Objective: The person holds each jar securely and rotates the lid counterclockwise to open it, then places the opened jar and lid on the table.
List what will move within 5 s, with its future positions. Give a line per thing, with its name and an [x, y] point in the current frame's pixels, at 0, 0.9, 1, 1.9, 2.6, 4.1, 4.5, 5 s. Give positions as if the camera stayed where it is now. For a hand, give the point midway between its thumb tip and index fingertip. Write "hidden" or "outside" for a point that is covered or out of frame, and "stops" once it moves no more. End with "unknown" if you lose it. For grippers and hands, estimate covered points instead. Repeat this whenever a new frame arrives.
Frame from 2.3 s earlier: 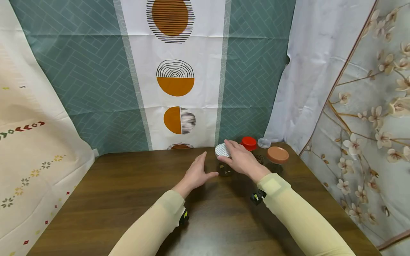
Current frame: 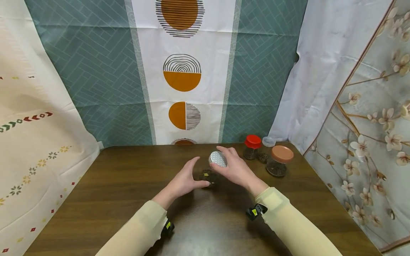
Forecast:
clear jar that comes with the white patterned lid: [210, 171] [204, 167] stops

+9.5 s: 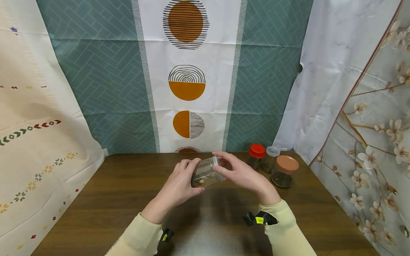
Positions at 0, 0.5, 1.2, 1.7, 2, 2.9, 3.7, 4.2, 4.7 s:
white patterned lid: [218, 166] [217, 166] [218, 167] [217, 166] [216, 166] [216, 166] [217, 168] [216, 168] [217, 174]
right hand: [212, 162] [211, 162] [212, 157] [209, 160] [208, 163] [210, 164] [211, 162] [210, 165] [210, 171]

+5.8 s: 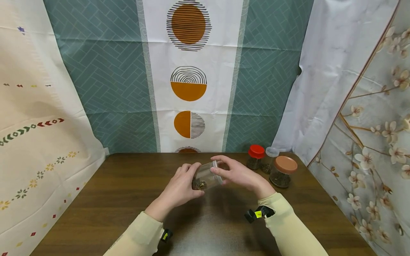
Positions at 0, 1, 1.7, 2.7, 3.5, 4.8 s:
clear jar that comes with the white patterned lid: [206, 176] [205, 175] [202, 170] [194, 166] [186, 163] [174, 158]
white patterned lid: [218, 171] [218, 169] [222, 167] [225, 167] [225, 168] [220, 169]
left hand: [201, 179] [201, 179] [197, 176] [189, 171] [182, 170] [171, 165]

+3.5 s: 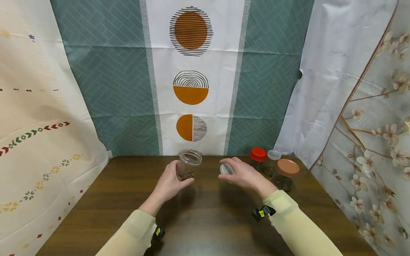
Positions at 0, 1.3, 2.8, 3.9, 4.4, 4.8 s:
clear jar that comes with the white patterned lid: [188, 166] [176, 161] [166, 166] [165, 170] stops
white patterned lid: [227, 170] [222, 171] [213, 173] [211, 175] [207, 175] [201, 175]
left hand: [184, 172] [173, 168] [164, 170] [162, 174] [156, 173] [154, 174]
right hand: [217, 170] [212, 171] [204, 174] [202, 176] [200, 176] [194, 176]

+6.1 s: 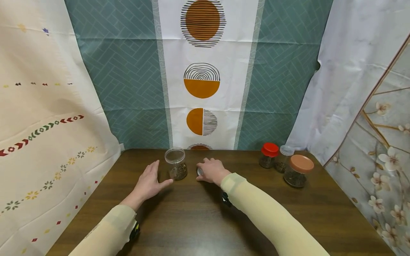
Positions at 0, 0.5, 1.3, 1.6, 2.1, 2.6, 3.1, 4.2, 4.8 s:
right hand: [195, 173] [194, 173] [193, 172] [195, 172] [205, 174] [217, 175] [226, 178] [241, 184] [254, 185]

